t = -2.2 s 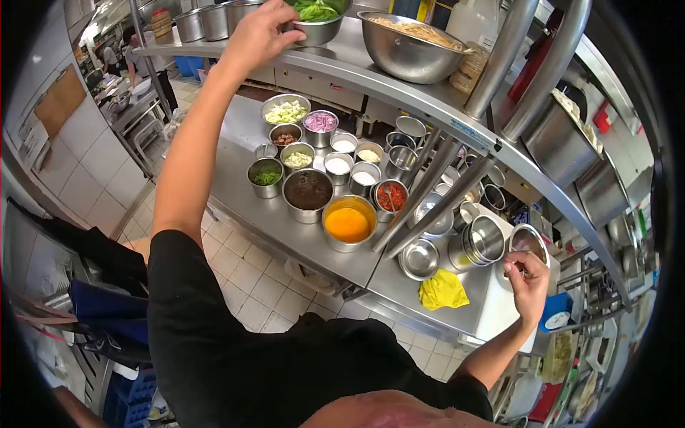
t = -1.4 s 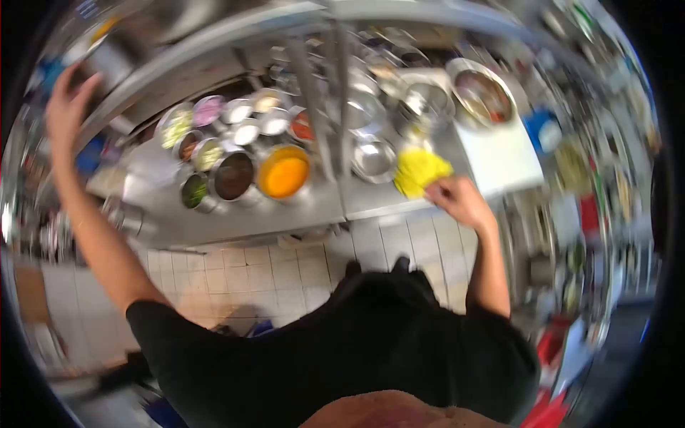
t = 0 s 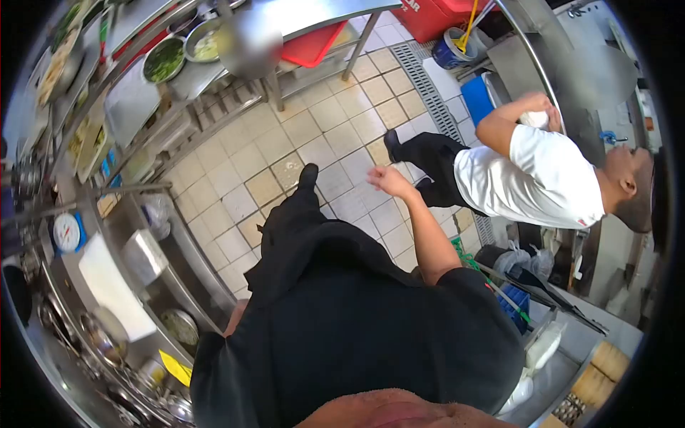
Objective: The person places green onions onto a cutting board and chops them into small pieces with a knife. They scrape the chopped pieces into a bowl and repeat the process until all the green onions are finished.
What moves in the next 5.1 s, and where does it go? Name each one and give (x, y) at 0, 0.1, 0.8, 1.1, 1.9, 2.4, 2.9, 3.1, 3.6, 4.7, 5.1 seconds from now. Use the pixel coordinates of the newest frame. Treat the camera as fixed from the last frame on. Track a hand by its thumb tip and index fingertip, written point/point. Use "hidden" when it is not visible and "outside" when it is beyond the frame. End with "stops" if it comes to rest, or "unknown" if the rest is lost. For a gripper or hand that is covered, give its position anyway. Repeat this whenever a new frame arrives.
left hand: (254, 296)/(254, 298) (250, 263)/(249, 267) (318, 43)/(302, 26) (322, 46)/(302, 23) (320, 46)/(292, 39) outside outside outside/(318, 1) outside (190, 1)/(192, 3) (92, 66)/(92, 71)
right hand: (366, 180)/(367, 174) (385, 184)/(388, 176) (432, 53)/(427, 50) (427, 15)/(420, 12) outside outside outside outside outside outside (119, 8)/(123, 8)

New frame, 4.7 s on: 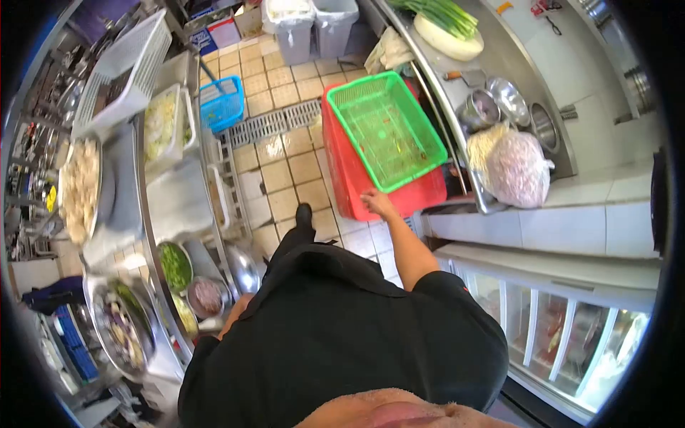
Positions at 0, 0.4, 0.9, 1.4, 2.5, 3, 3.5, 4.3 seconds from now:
pale cabbage leaf scrap: hidden hidden (324, 121) (324, 121) (324, 121) (323, 121) (322, 121) outside
left hand: (257, 301)/(258, 300) (245, 119)/(244, 117) (232, 87)/(232, 91) (260, 24)/(261, 27) (298, 75)/(298, 76) unknown
right hand: (360, 195)/(360, 196) (350, 154)/(349, 160) (346, 68)/(348, 73) (322, 49)/(322, 56) (316, 102)/(316, 108) unknown

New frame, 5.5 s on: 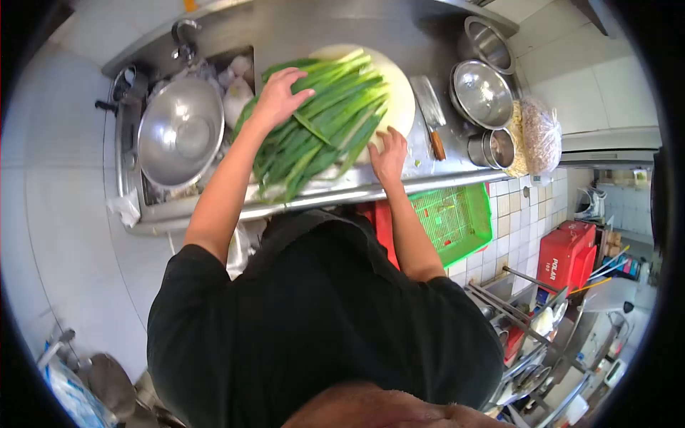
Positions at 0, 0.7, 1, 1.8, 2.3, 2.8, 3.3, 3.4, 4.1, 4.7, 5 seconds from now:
bunch of green onions: (316, 118) (310, 120) (310, 120) (316, 117) (303, 93) (297, 100) (292, 104) (294, 107) (290, 144) (294, 104) (291, 113)
left hand: (310, 91)/(303, 73) outside outside (343, 51)/(323, 47) (341, 116)/(354, 76) (339, 126)/(355, 76) (333, 116)/(332, 66) (334, 126)/(335, 75) (335, 157)/(344, 110) (342, 116)/(348, 69) (327, 121)/(324, 77)
right hand: (371, 143)/(380, 133) (374, 142)/(381, 133) (377, 141)/(382, 134) (376, 118)/(385, 127) (326, 111)/(324, 113) (367, 83)/(368, 81) (353, 129)/(353, 78) (354, 130)/(354, 81) (356, 150)/(348, 114) (362, 112)/(355, 78) (362, 111)/(354, 80)

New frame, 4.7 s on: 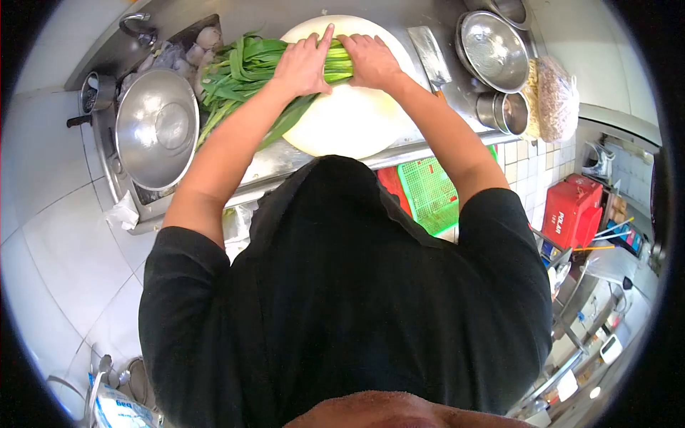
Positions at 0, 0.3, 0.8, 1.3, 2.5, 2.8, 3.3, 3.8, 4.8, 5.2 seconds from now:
bunch of green onions: (273, 73) (271, 82) (276, 86) (280, 81) (284, 86) (278, 87) (287, 88) (284, 87) stops
cleaver with wooden handle: (430, 60) (430, 60) (430, 60) (430, 60) (430, 60) (430, 60) (430, 60) (431, 62) (429, 88) (379, 65)
left hand: (329, 85)/(330, 29) (312, 94)/(303, 42) (287, 103)/(246, 61) (251, 36)/(250, 36) (344, 79)/(328, 38) (364, 64)/(347, 41) (364, 62)/(348, 45) stops
right hand: (353, 76)/(341, 38) (353, 76)/(341, 41) (352, 72)/(341, 44) (352, 75)/(341, 44) (340, 90)/(339, 60) (338, 91)/(338, 64) (463, 74)/(469, 62) (434, 105)/(444, 92) (426, 124)/(423, 121) (389, 103)/(386, 106)

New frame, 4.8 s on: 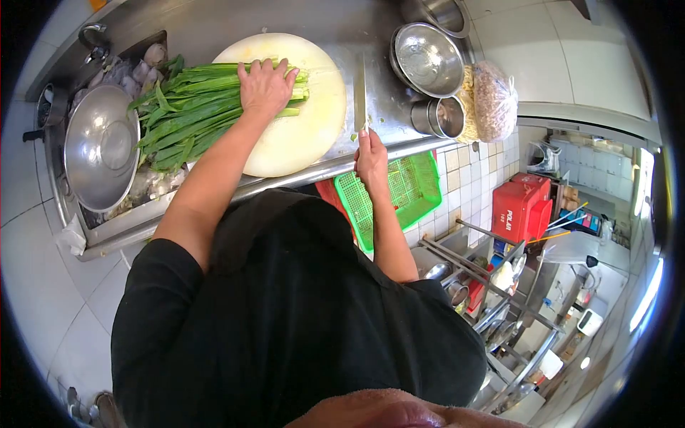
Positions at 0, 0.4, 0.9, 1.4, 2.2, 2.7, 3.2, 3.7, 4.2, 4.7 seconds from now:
cleaver with wooden handle: (361, 98) (312, 78) (301, 49) (297, 49) (304, 66) (299, 50) (288, 48) (316, 98) (294, 68) (319, 80)
right hand: (357, 132)/(355, 131) (319, 113)/(317, 117) (315, 75)/(307, 89) (311, 79)/(306, 91) (325, 100)/(318, 119) (318, 76)/(309, 91) (302, 81)/(298, 92) (336, 137)/(328, 149) (310, 103)/(304, 116) (328, 123)/(326, 124)

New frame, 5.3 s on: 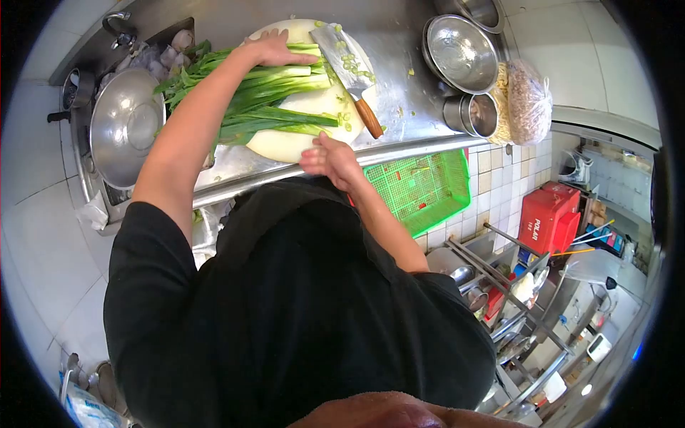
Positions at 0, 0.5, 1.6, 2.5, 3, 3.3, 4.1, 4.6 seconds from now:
cleaver with wooden handle: (347, 67) (343, 62) (329, 72) (317, 58) (320, 69) (309, 47) (322, 79) (339, 113)
left hand: (312, 66)/(281, 28) (290, 105)/(286, 47) (285, 92)/(281, 56) (284, 89)/(282, 56) (286, 87)/(282, 57) stops
right hand: (321, 132)/(311, 143) (331, 108)/(334, 109) (349, 116)/(339, 122) (331, 95)/(331, 102) (341, 110)/(335, 119) (326, 86)/(325, 93) (339, 119)/(338, 120) (360, 152)/(358, 161)

